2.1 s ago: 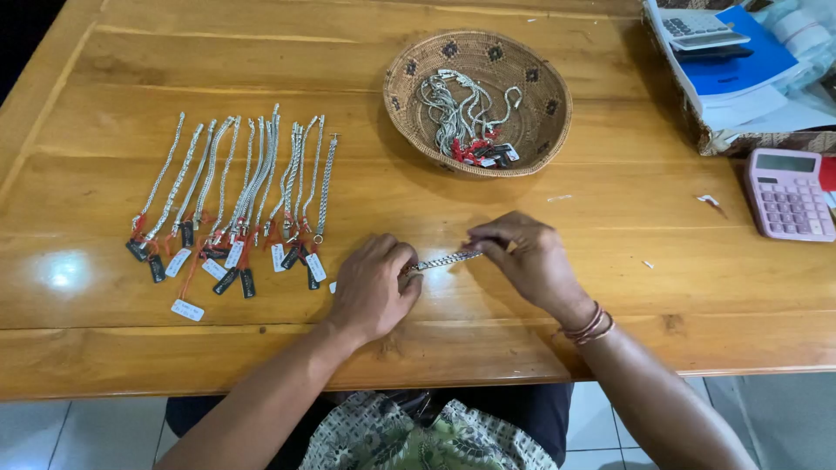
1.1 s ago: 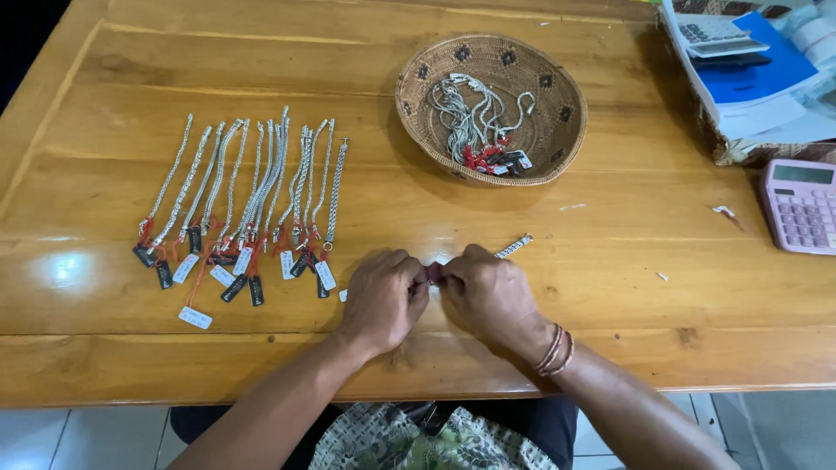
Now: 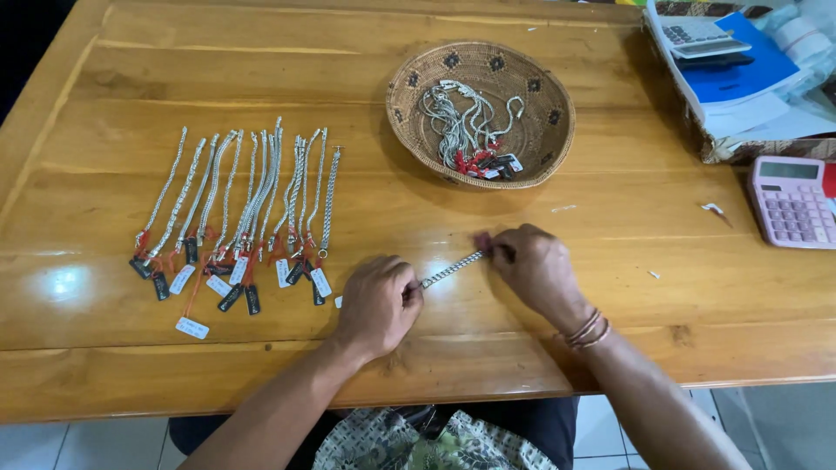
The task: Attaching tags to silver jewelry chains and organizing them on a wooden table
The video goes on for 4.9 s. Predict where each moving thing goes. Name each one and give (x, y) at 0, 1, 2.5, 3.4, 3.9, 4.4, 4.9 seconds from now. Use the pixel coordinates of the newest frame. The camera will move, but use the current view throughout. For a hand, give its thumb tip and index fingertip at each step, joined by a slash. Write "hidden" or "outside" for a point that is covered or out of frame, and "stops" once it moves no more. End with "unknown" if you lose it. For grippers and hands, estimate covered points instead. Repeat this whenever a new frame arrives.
thick silver chain bracelet with tags: (461, 264) (453, 266) (470, 257) (468, 258) (472, 257) (440, 276) (422, 269)
small maroon polishing cloth: (483, 242) (463, 248) (514, 230) (510, 238) (525, 216) (456, 272) (443, 272)
left hand: (414, 291)/(407, 295) (414, 288)/(407, 294) (423, 298)/(417, 283) (423, 286)/(409, 287) (417, 286)/(411, 278) (441, 283)/(439, 276) (418, 276)/(420, 276)
right hand: (496, 254)/(494, 248) (476, 258)/(470, 254) (525, 236)/(519, 228) (511, 245)/(519, 242) (525, 230)/(525, 220) (457, 273)/(451, 262) (465, 261)/(461, 255)

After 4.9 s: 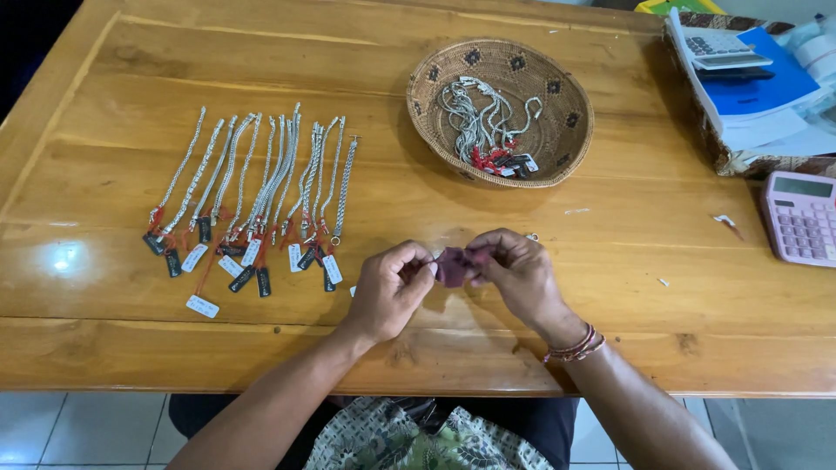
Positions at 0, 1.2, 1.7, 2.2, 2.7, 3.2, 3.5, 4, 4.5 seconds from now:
thick silver chain bracelet with tags: (435, 262) (506, 245) (461, 265) (466, 263) (503, 248) (504, 247) (481, 257) (476, 261) (456, 269)
small maroon polishing cloth: (455, 266) (441, 266) (470, 250) (478, 248) (441, 266) (439, 266) (513, 235) (490, 244) (464, 255)
left hand: (432, 268)/(434, 269) (436, 291)/(428, 275) (433, 282)/(428, 285) stops
right hand: (477, 258)/(474, 251) (454, 273)/(446, 266) (480, 266)/(477, 260) (487, 261)/(484, 254) (448, 278)/(443, 273) (449, 276)/(441, 272) (521, 247)/(515, 238) (497, 256)/(492, 249) (474, 272)/(466, 266)

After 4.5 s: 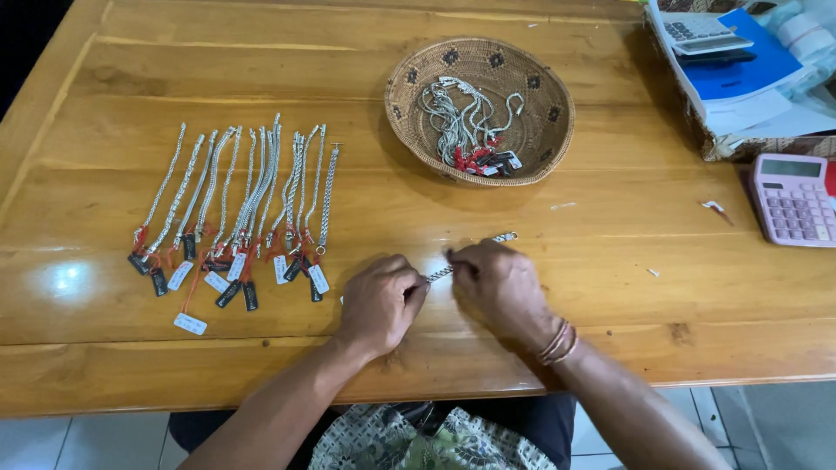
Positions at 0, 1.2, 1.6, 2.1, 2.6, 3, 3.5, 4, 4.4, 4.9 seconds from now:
thick silver chain bracelet with tags: (444, 272) (431, 281) (498, 240) (496, 241) (498, 239) (457, 262) (465, 258) (490, 244) (483, 246) (470, 255)
small maroon polishing cloth: (452, 257) (430, 270) (428, 275) (424, 276) (425, 273) (473, 239) (494, 230) (436, 270) (426, 274) (426, 278)
left hand: (426, 286)/(419, 291) (426, 292)/(420, 286) (425, 290)/(414, 297) (423, 290)/(412, 296) (426, 291)/(415, 294) (423, 290)/(415, 294) (425, 289)/(416, 292) (418, 297)/(412, 297) (420, 297)/(412, 301) (420, 303)/(411, 313)
right hand: (462, 274)/(454, 268) (440, 274)/(435, 267) (437, 283)/(436, 279) (435, 287)/(433, 283) (434, 288)/(436, 282) (479, 250)/(474, 243) (501, 243)/(493, 234) (444, 280)/(438, 278) (434, 287)/(431, 286) (432, 298)/(426, 290)

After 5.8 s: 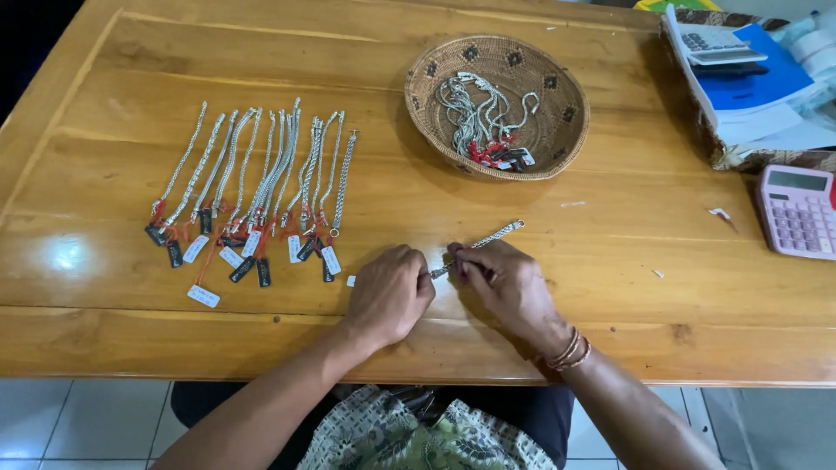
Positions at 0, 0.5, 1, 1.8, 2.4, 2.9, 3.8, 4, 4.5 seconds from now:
thick silver chain bracelet with tags: (479, 244) (494, 228) (476, 234) (491, 229) (491, 216) (480, 216) (473, 202) stops
small maroon polishing cloth: (455, 251) (440, 240) (437, 249) (509, 212) (501, 210) (488, 214) (478, 199) (481, 200) (475, 191)
left hand: (426, 279)/(417, 282) (418, 272)/(412, 280) (414, 271)/(410, 275) (487, 241)/(481, 222) (491, 222)/(491, 205) (493, 218)/(475, 203) (475, 203)/(480, 218) (484, 216)/(486, 228) (479, 203)/(484, 218)
right hand: (466, 266)/(456, 253) (443, 252)/(439, 251) (435, 265)/(433, 258) (519, 222)/(515, 212) (501, 218)/(506, 211) (490, 216)/(495, 217) (478, 204)/(483, 200) (491, 191)/(492, 193) (481, 206)/(485, 203)

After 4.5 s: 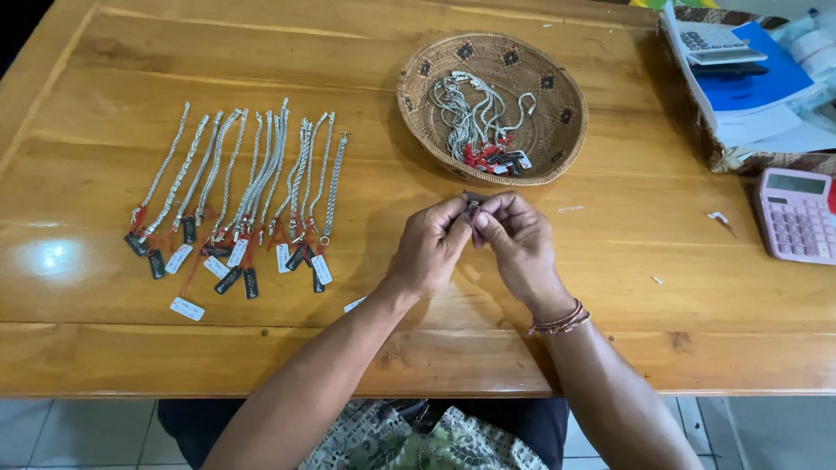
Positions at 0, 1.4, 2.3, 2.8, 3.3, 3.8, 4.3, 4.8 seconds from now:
thick silver chain bracelet with tags: (472, 208) hidden (467, 219) (468, 217) (469, 215) (469, 214) (470, 214) (482, 222)
small maroon polishing cloth: (472, 200) (480, 209) (470, 210) (471, 207) (473, 208) (493, 199) (477, 213) (483, 211)
right hand: (478, 215)/(482, 212) (484, 200)/(486, 203) (479, 204)/(484, 201) (483, 199)/(483, 201) (478, 211)/(486, 203) (495, 201)/(497, 197) (479, 209)/(483, 210) (493, 193)/(491, 201)

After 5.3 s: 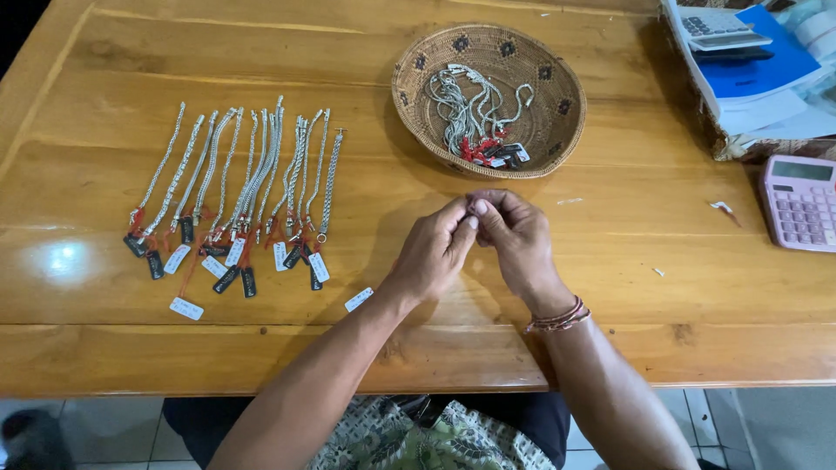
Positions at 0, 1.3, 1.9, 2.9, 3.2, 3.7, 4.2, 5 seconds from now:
thick silver chain bracelet with tags: (470, 213) (472, 212) (468, 214) (444, 207) (439, 206) (440, 194) (450, 208) hidden
small maroon polishing cloth: (473, 205) (482, 204) (489, 198) (485, 202) (476, 210) (501, 181) (454, 194) (463, 203)
left hand: (474, 214)/(482, 217) (471, 214)/(481, 225) (468, 209)/(477, 223) (466, 207)/(463, 218) (461, 198)/(460, 221) (446, 201)/(456, 213) (455, 203)/(461, 212) (464, 213)/(477, 207)
right hand: (480, 203)/(473, 204) (493, 197)/(483, 198) (495, 200)/(483, 203) (478, 204)/(467, 189) (489, 204)/(472, 188) (523, 173)/(519, 173) (465, 182)/(458, 192) (470, 194)/(461, 212)

